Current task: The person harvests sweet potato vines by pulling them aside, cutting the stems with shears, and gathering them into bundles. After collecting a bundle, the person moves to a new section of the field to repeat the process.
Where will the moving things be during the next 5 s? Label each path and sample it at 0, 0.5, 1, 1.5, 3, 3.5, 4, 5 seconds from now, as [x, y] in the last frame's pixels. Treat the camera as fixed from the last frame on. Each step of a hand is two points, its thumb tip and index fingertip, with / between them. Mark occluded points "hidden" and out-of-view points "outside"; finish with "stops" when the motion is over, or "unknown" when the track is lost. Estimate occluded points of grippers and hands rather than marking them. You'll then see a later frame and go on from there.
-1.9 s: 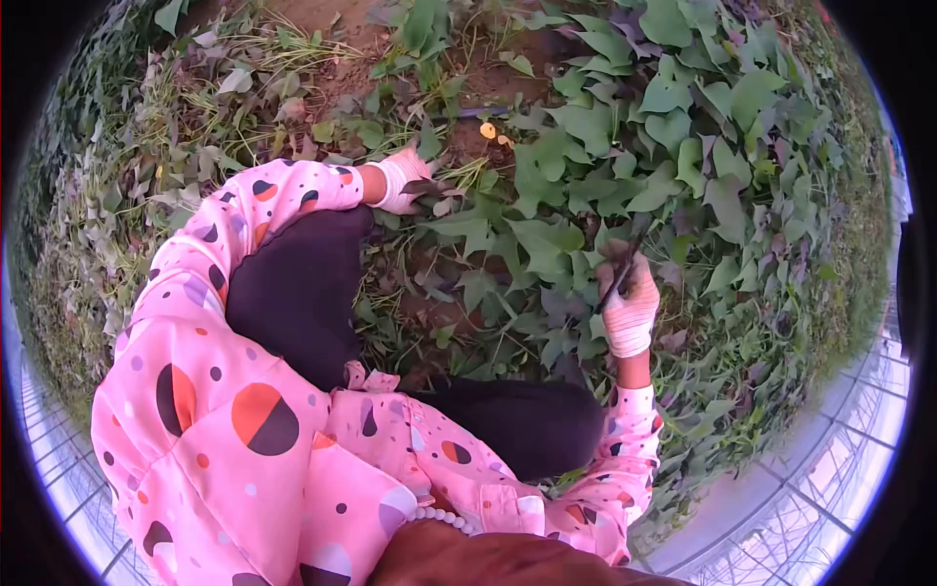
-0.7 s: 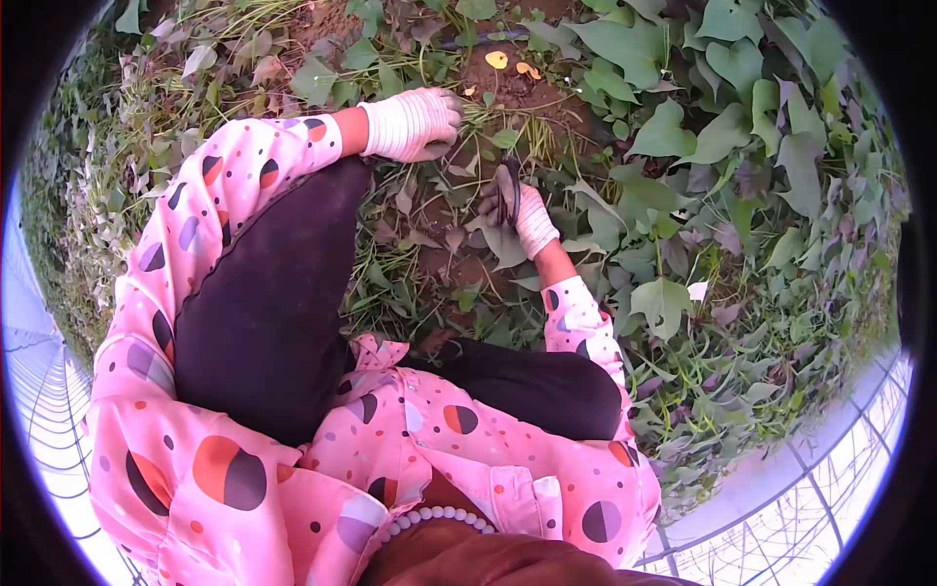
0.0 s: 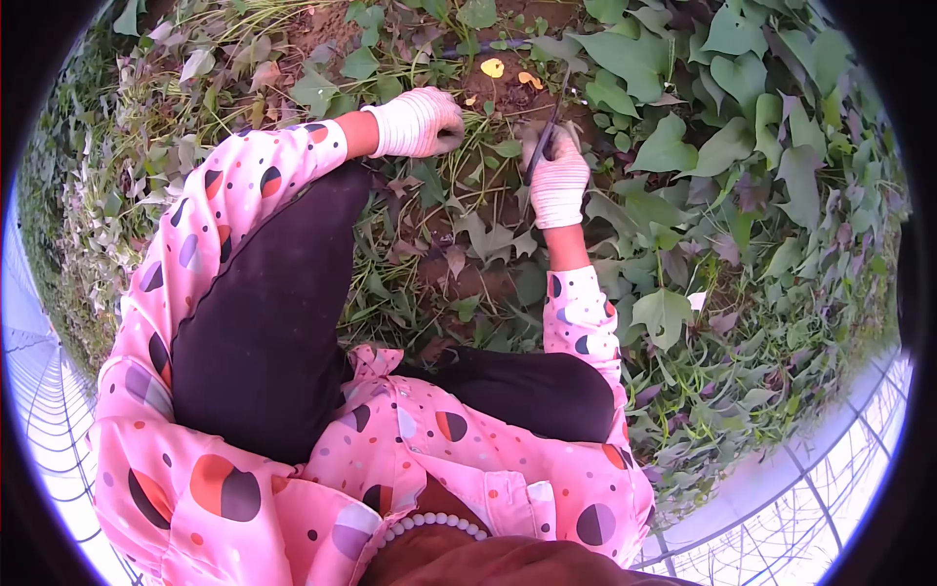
black metal shears: [549, 132] [535, 131] [526, 115] [538, 135] [545, 154] [660, 268] [650, 213] [670, 252]
bundle of sweet potato vines: [466, 158] [467, 164] [470, 165] [441, 195] [271, 35] [309, 86] [487, 206] [532, 221]
left hand: [450, 141]/[451, 137] [449, 148]/[452, 143] [449, 146]/[452, 144] [484, 97]/[511, 90] outside [363, 8]/outside [553, 188]/[569, 187] [581, 193]/[597, 188]
right hand: [528, 133]/[531, 130] [543, 161]/[558, 141] [535, 139]/[547, 126] [486, 163]/[492, 142] [536, 152]/[512, 163] [666, 269]/[634, 258] [645, 205]/[632, 233] [678, 232]/[653, 253]

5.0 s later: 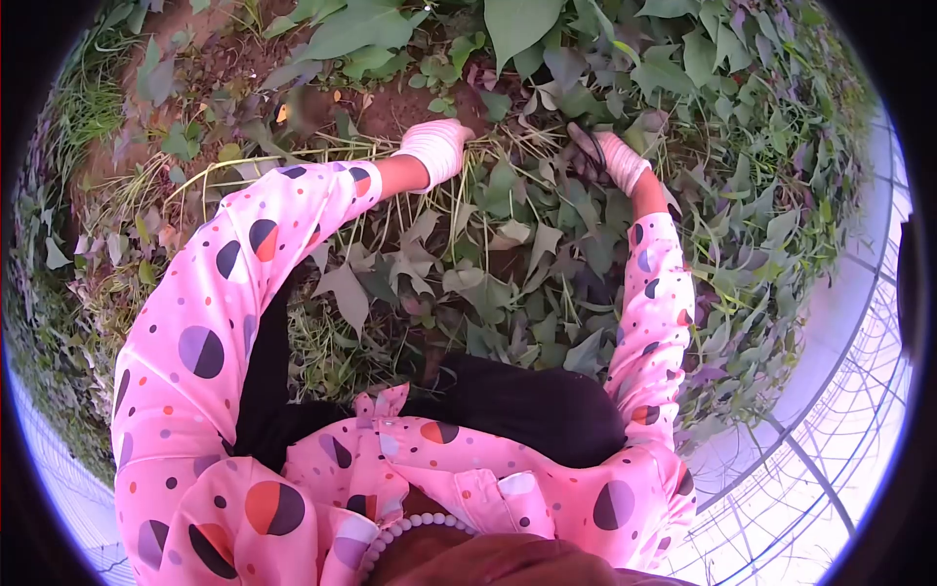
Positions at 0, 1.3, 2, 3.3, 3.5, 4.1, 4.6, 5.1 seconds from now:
black metal shears: [581, 142] [550, 128] [521, 154] [785, 154] [819, 174] [744, 365] [635, 354] [593, 349]
bundle of sweet potato vines: [432, 205] [426, 185] [415, 229] [151, 245] [166, 215] hidden hidden hidden
left hand: [451, 152]/[468, 136] [436, 127]/[460, 113] [436, 205]/[453, 180] [113, 235]/[103, 224] [229, 200]/[223, 182] [245, 212]/[242, 177] [255, 17]/outside [427, 150]/[450, 125]
right hand: [572, 119]/[568, 155] [545, 96]/[540, 144] [500, 162]/[497, 155] [714, 99]/[716, 42] [757, 118]/[764, 63] [738, 357]/[739, 328] [509, 334]/[521, 331] [588, 345]/[583, 343]

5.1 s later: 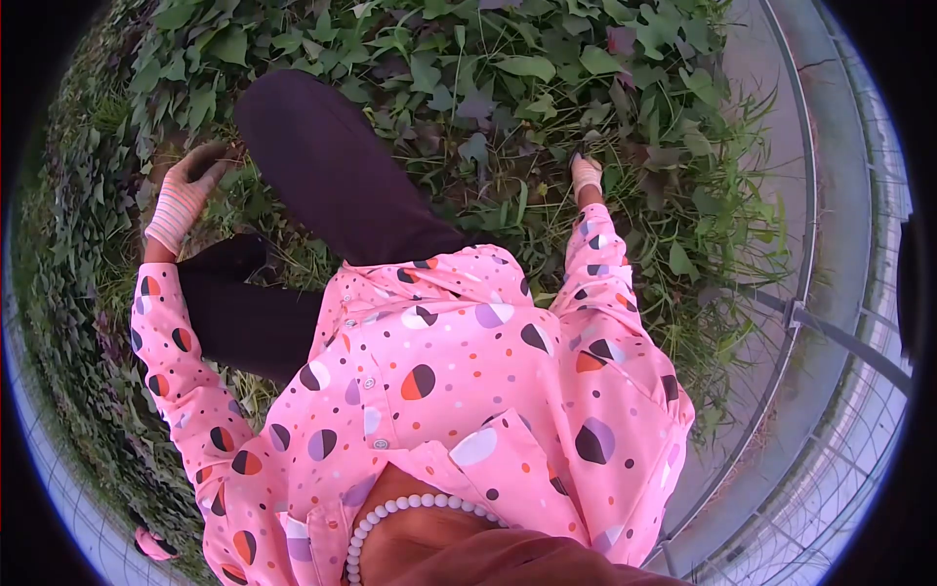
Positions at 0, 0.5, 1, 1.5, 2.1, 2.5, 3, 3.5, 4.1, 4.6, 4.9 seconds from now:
black metal shears: [581, 151] [538, 164] [536, 172] [536, 166] [564, 144] [571, 130] [456, 66] [591, 212] hidden hidden hidden
bundle of sweet potato vines: hidden hidden hidden [464, 114] [457, 109] [457, 90] [379, 23] [127, 87] [195, 83] [245, 55] [288, 37]
left hand: [223, 167]/[225, 147] [232, 101]/[234, 87] [360, 43]/[361, 22] [466, 147]/[459, 133] [450, 150]/[443, 137] [458, 134]/[454, 120] [345, 45]/[341, 38] [152, 79]/[150, 93] [221, 100]/[220, 95] outside [351, 14]/[354, 2]
right hand: [572, 152]/[571, 158] [547, 154]/[520, 153] [551, 162]/[527, 161] [528, 159]/[524, 168] [552, 143]/[567, 150] [555, 124]/[569, 133] [405, 92]/[410, 87] [577, 212]/[587, 210] [545, 198]/[557, 209] [571, 183]/[575, 187] [569, 175]/[575, 170]

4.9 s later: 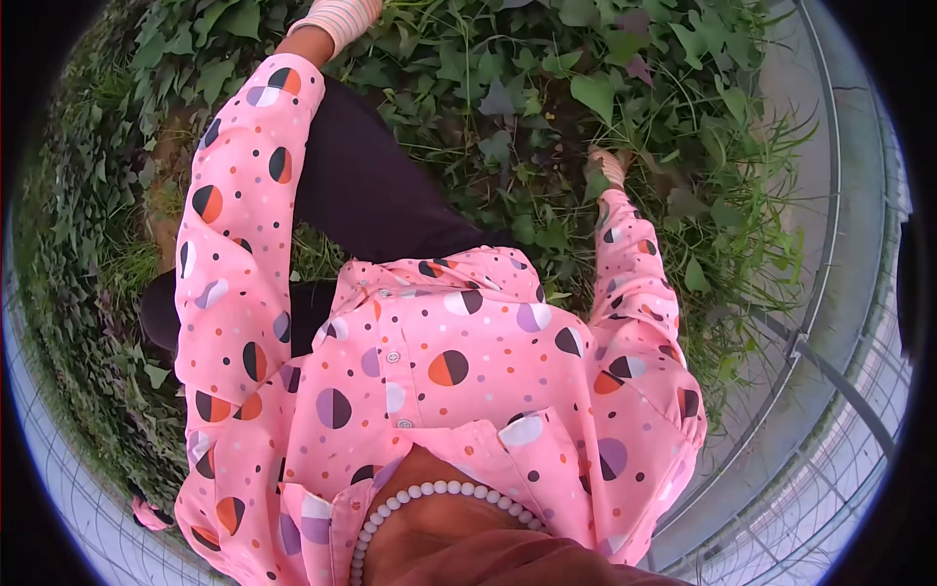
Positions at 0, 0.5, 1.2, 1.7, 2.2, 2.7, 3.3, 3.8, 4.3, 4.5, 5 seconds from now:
black metal shears: hidden [625, 44] outside outside outside outside outside outside outside outside outside
bundle of sweet potato vines: [316, 11] outside [122, 76] [63, 359] [77, 268] [235, 35] [192, 83] [223, 26] [229, 55] [219, 41] [220, 36]
left hand: outside [439, 2]/outside [69, 108]/[77, 115] [46, 363]/[49, 373] [88, 256]/[85, 256] [238, 33]/[233, 31] [205, 78]/[196, 83] [244, 18]/[245, 13] [253, 41]/[251, 44] [249, 20]/[242, 29] [250, 14]/[239, 23]
right hand: [592, 170]/[598, 165] [573, 49]/[579, 41] outside outside outside [288, 26]/[296, 21] outside outside outside outside outside/[271, 4]

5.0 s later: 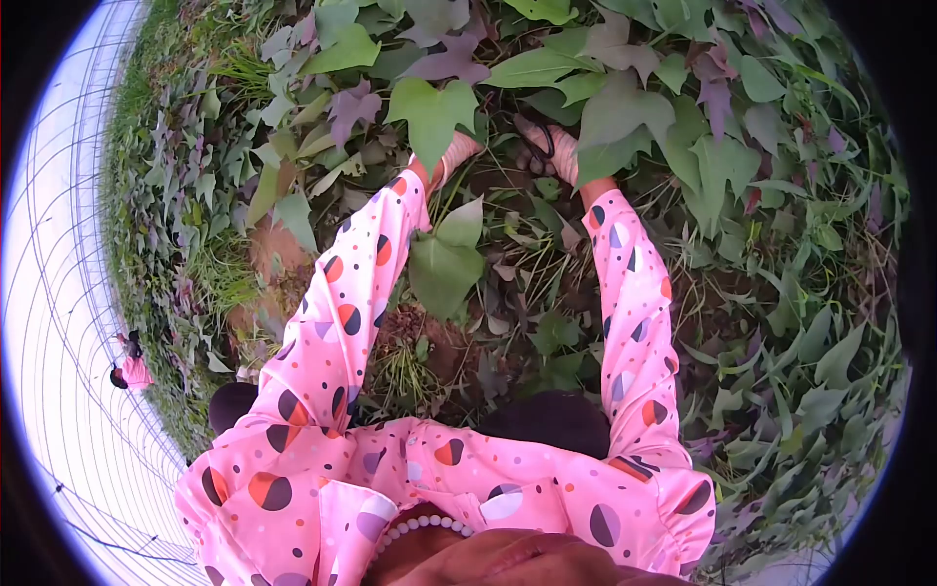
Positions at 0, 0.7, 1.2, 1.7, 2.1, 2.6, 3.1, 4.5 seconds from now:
black metal shears: [533, 138] [545, 248] [526, 178] [502, 108] [449, 151] [436, 141] [424, 139] [440, 166]
bundle of sweet potato vines: [417, 146] [192, 298] [344, 231] [372, 168] [363, 162] [360, 154] [359, 156] [368, 159]
left hand: [476, 143]/[455, 134] [155, 302]/[147, 301] [374, 228]/[379, 218] [408, 173]/[404, 173] [394, 172]/[387, 176] [366, 152]/[363, 155] [372, 155]/[370, 160] [387, 187]/[384, 182]
right hand: [520, 114]/[514, 143] [547, 252]/[559, 240] [440, 84]/[453, 75] [488, 99]/[495, 119] [426, 148]/[445, 166] [410, 134]/[432, 164] [406, 129]/[420, 163] [437, 164]/[451, 165]

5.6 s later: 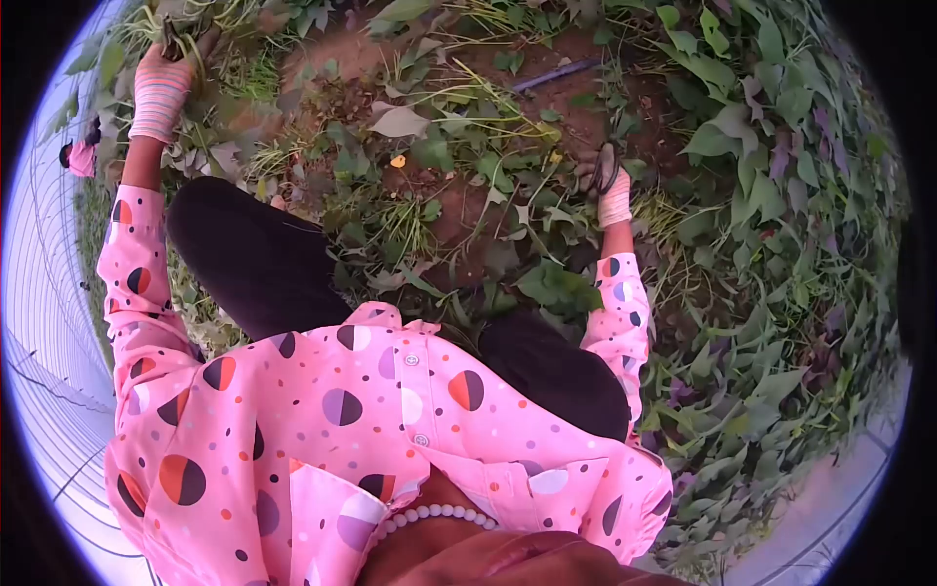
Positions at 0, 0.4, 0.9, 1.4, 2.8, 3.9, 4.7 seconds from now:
black metal shears: [606, 161] [598, 212] [575, 197] [575, 198] [214, 228] [268, 235] [325, 223]
bundle of sweet potato vines: [183, 44] [482, 78] [498, 109] [502, 121] [269, 266] [291, 286] [347, 260]
left hand: [190, 21]/[200, 11] [517, 114]/[518, 106] [540, 137]/[541, 133] [542, 159]/[539, 153] [242, 224]/[263, 192] [287, 270]/[288, 217] [324, 168]/[352, 153]
right hand: [604, 147]/[584, 161] [605, 200]/[571, 219] [586, 189]/[556, 216] [577, 184]/[548, 209] [225, 228]/[255, 207] [257, 272]/[299, 230] [303, 262]/[358, 229]

